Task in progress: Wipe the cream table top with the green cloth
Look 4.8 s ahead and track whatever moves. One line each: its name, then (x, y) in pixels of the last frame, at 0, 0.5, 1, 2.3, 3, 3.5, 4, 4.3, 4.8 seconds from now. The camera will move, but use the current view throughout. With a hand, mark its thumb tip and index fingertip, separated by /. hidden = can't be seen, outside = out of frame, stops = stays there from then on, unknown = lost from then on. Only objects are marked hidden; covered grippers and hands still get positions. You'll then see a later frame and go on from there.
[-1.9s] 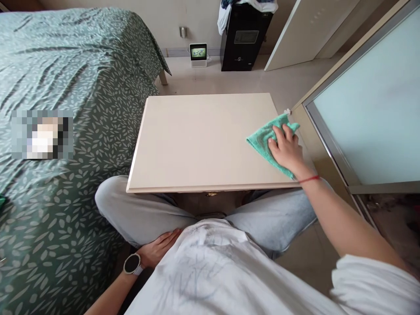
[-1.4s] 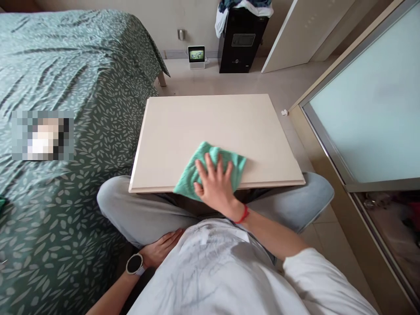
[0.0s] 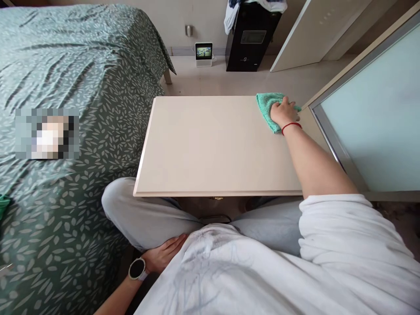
mint green cleaning cloth: (273, 111) (185, 112) (181, 171) (244, 105) (264, 137) (279, 115) (297, 172) (213, 176) (156, 138)
right hand: (278, 105)/(282, 100) (165, 122)/(169, 105) (191, 181)/(165, 184) (233, 106)/(228, 96) (254, 145)/(241, 129) (275, 109)/(277, 100) (274, 186)/(288, 155) (204, 199)/(185, 177) (151, 154)/(139, 145)

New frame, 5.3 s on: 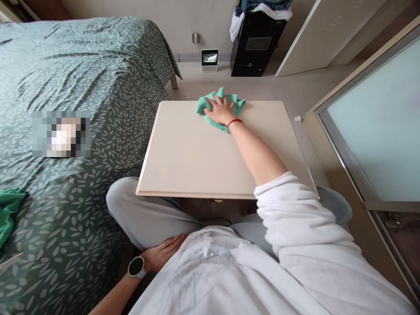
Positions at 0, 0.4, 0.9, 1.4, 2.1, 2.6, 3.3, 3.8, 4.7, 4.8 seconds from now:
mint green cleaning cloth: (220, 109) (280, 117) (194, 110) (163, 181) (205, 124) (214, 134) (217, 178) (255, 109) (273, 112) (273, 112)
right hand: (205, 110)/(206, 98) (278, 108)/(288, 106) (177, 113)/(180, 100) (175, 198)/(152, 206) (194, 136)/(186, 120) (209, 148)/(197, 135) (218, 205)/(199, 189) (237, 110)/(239, 98) (262, 109)/(265, 100) (263, 113)/(265, 103)

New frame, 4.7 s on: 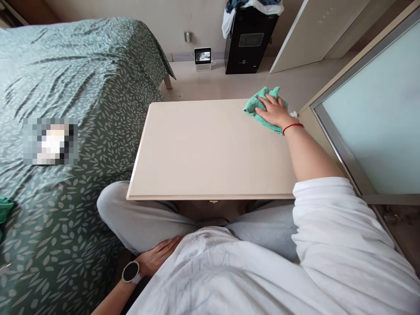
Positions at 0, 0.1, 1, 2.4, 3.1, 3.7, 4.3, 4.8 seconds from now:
mint green cleaning cloth: (265, 109) (265, 110) (267, 111) (210, 170) (191, 172) (211, 110) (198, 119) (163, 139)
right hand: (253, 108)/(256, 98) (254, 111)/(256, 100) (257, 110)/(260, 100) (214, 184)/(192, 177) (195, 187)/(172, 179) (194, 113)/(194, 102) (189, 130)/(181, 118) (161, 155)/(146, 144)

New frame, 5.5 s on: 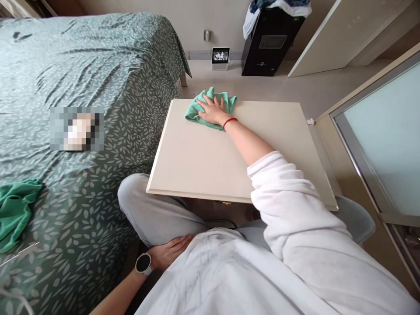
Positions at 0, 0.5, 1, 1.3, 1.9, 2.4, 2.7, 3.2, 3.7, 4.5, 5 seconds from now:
mint green cleaning cloth: (210, 108) (179, 177) (242, 115) (216, 119) (266, 120) (228, 114) (207, 121) (237, 117) (203, 174) (242, 164) (276, 117)
left hand: (176, 251)/(191, 245) (186, 244)/(202, 241) (261, 194)/(284, 185) outside outside/(413, 311) (333, 286)/(330, 285) outside/(311, 310) outside outside (215, 226)/(214, 228) (208, 254)/(203, 253)
right hand: (196, 115)/(193, 103) (185, 192)/(164, 193) (229, 117)/(231, 106) (199, 128)/(198, 114) (252, 123)/(250, 112) (214, 120)/(215, 107) (194, 132)/(190, 118) (225, 123)/(221, 111) (206, 188)/(184, 181) (238, 179)/(221, 164) (265, 118)/(260, 108)

